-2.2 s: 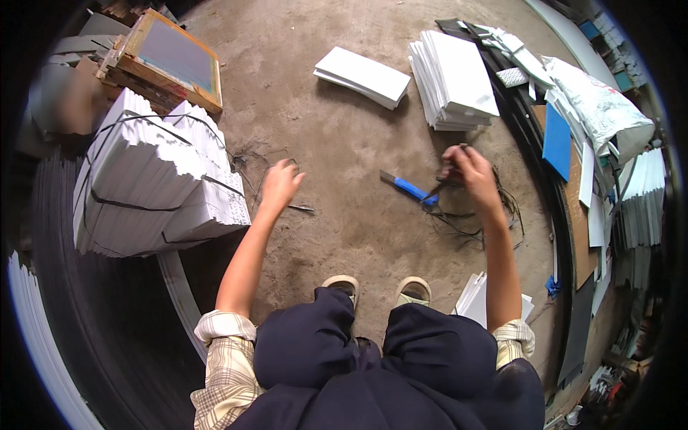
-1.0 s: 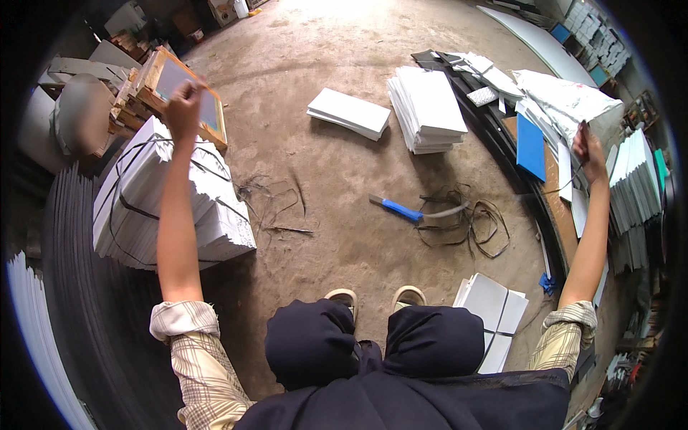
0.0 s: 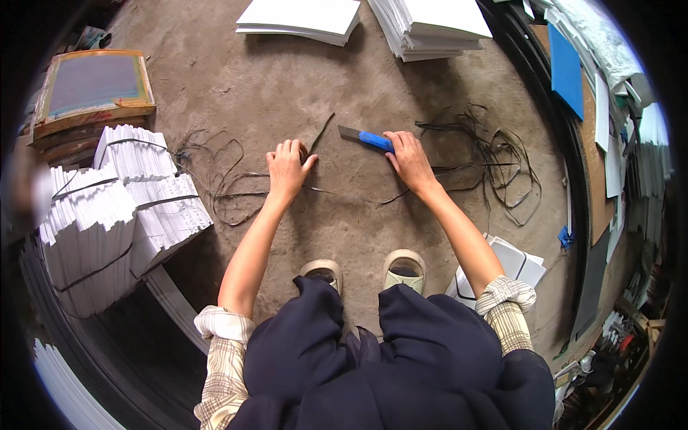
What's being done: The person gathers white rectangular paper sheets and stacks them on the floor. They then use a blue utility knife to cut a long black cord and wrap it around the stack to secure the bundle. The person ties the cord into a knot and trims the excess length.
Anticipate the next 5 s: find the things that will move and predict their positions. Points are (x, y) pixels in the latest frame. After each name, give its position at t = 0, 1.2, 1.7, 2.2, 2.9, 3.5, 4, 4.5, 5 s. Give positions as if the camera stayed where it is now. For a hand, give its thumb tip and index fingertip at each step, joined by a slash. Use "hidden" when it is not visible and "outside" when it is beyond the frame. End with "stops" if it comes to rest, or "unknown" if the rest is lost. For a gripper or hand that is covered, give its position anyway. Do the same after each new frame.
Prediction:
blue utility knife: (372, 140) (460, 114) stops
batch of white sheets: (439, 15) (439, 15) outside outside outside outside (343, 46) (348, 116) (348, 170)
left hand: (313, 156)/(301, 149) (290, 175)/(286, 162) outside/(387, 2) outside (418, 4)/(395, 5) outside/(405, 5) (315, 111)/(301, 59) (325, 150)/(312, 123) (335, 147)/(304, 119)
right hand: (390, 154)/(390, 134) (493, 159)/(492, 153) (467, 9)/(472, 11) (469, 2)/outside (455, 2)/(472, 0) (459, 1)/(480, 11) (368, 99)/(384, 39) (368, 132)/(383, 110) (412, 122)/(439, 100)

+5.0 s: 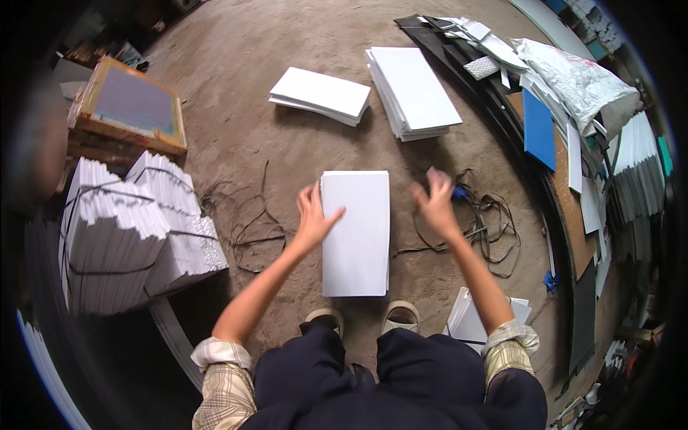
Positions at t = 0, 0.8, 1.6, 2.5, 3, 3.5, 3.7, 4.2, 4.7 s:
batch of white sheets: (415, 88) (422, 85) (409, 108) (357, 234) (351, 254) stops
left hand: (349, 210)/(325, 184) (415, 109)/(406, 107) (380, 147)/(371, 125) (334, 267)/(313, 233) (394, 128)/(381, 115) (406, 110)/(396, 110) (408, 111)/(394, 109) (414, 109)/(394, 107) (410, 120)/(391, 116)
right hand: (412, 192)/(433, 173) (445, 102)/(453, 103) (428, 132)/(433, 124) (368, 262)/(394, 236) (451, 116)/(462, 114) (445, 107)/(454, 109) (444, 105)/(447, 112) (445, 103)/(452, 110) (440, 114)/(447, 122)

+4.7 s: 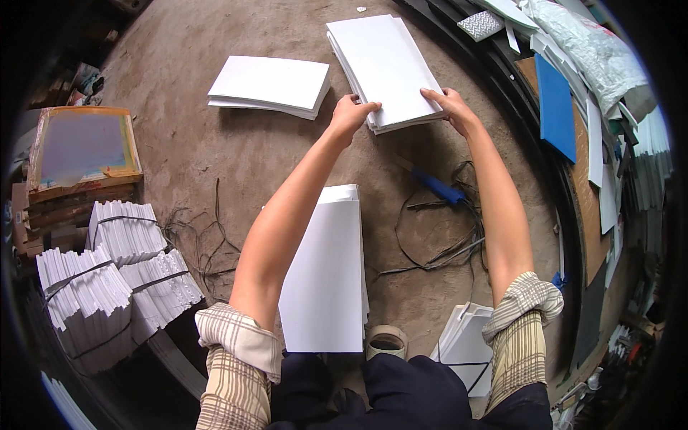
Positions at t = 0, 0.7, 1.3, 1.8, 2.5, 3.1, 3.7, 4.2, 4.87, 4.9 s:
batch of white sheets: (385, 71) (317, 116) (284, 292) (312, 276) (311, 277) (311, 277) hidden hidden hidden hidden
batch of white sheets: hidden (371, 101) (371, 101) (371, 101) (381, 71) (360, 50) (287, 326) (299, 318) (321, 274) (320, 273)
left hand: (381, 104)/(359, 99) (301, 187)/(288, 140) (288, 316)/(275, 285) (296, 280)/(288, 251) (317, 115)/(296, 113) (292, 84)/(298, 86) (276, 295)/(242, 254) (278, 288)/(250, 247) (274, 288)/(302, 268) (274, 285)/(301, 264)
right hand: (423, 90)/(434, 96) (365, 218)/(396, 141) (327, 319)/(322, 264) (331, 275)/(351, 249) (401, 109)/(436, 94) (415, 100)/(410, 108) (342, 312)/(369, 269) (343, 290)/(376, 242) unknown

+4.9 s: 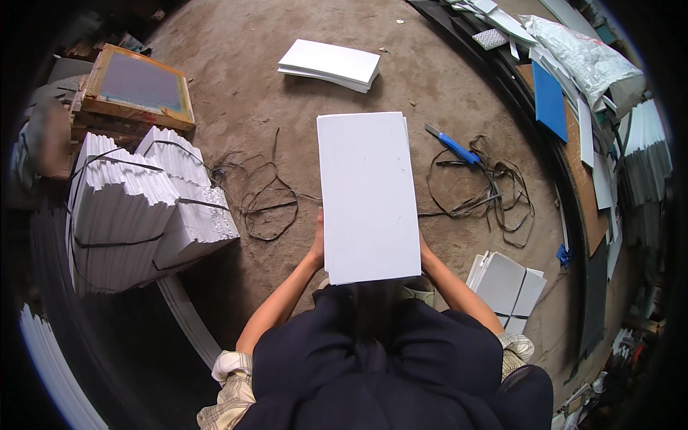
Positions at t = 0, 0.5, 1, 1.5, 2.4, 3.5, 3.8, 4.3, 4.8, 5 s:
long black cord: (279, 205) (279, 205) (280, 205) (315, 185) (361, 153) (366, 150) (378, 153) (447, 178) (467, 205) (489, 220)
batch of white sheets: (369, 198) (365, 174) stops
left hand: (325, 208)/(345, 202) (321, 177)/(332, 166) (318, 198)/(316, 187) (313, 182)/(308, 182) (356, 152)/(354, 147) (350, 148)/(351, 156) (348, 146)/(341, 148) (444, 162)/(454, 144) (470, 203)/(460, 198) (493, 217)/(492, 202)

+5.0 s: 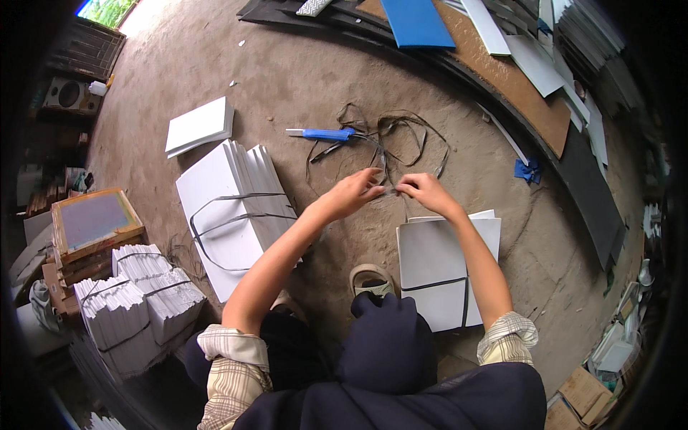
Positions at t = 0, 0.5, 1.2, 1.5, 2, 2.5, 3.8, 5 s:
long black cord: (382, 190) (301, 202) (276, 196) (275, 197) (276, 210) (266, 215) (256, 185) (261, 207)
tangled black cord: (392, 140) (389, 147) (383, 161) (379, 169) (375, 176) (369, 173) (386, 158) (420, 135)
left hand: (379, 187)/(375, 170) (317, 176)/(322, 172) (348, 143)/(362, 138) (356, 147)/(370, 143) (330, 123)/(342, 131) (304, 102)/(312, 116) (292, 135)/(290, 131) (287, 103)/(307, 111)
right hand: (400, 185)/(401, 189) (373, 175)/(364, 171) (376, 152)/(376, 150) (370, 161)/(370, 159) (373, 114)/(366, 109) (363, 95)/(372, 95) (402, 164)/(403, 160) (453, 31)/(449, 18)

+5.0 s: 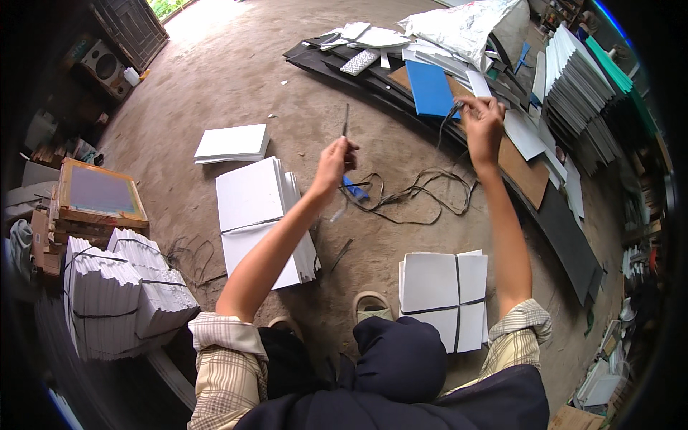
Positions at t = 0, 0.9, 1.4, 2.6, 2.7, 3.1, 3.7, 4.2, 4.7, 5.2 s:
long black cord: (301, 215) (302, 220) (305, 219) (307, 218) (308, 217) (307, 218) (305, 216) (306, 217) (303, 217) (287, 216)
tangled black cord: (430, 183) (402, 190) (401, 194) (404, 193) (401, 194) (390, 196) (397, 196) (402, 193) stops
left hand: (344, 137)/(356, 148) (362, 150)/(379, 160) (381, 169)/(384, 186) (392, 173)/(391, 174) (397, 169)/(398, 166) (395, 159)/(393, 154) (398, 175)/(399, 168) (393, 162)/(394, 164) (391, 162)/(390, 159) (383, 164)/(381, 160)
right hand: (465, 106)/(464, 97) (390, 207)/(394, 203) (405, 173)/(403, 144) (419, 158)/(423, 161) (411, 165)/(415, 167) (399, 176)/(402, 175) (409, 169)/(409, 185) (417, 160)/(418, 144) (436, 145)/(435, 129) (411, 168)/(411, 172)

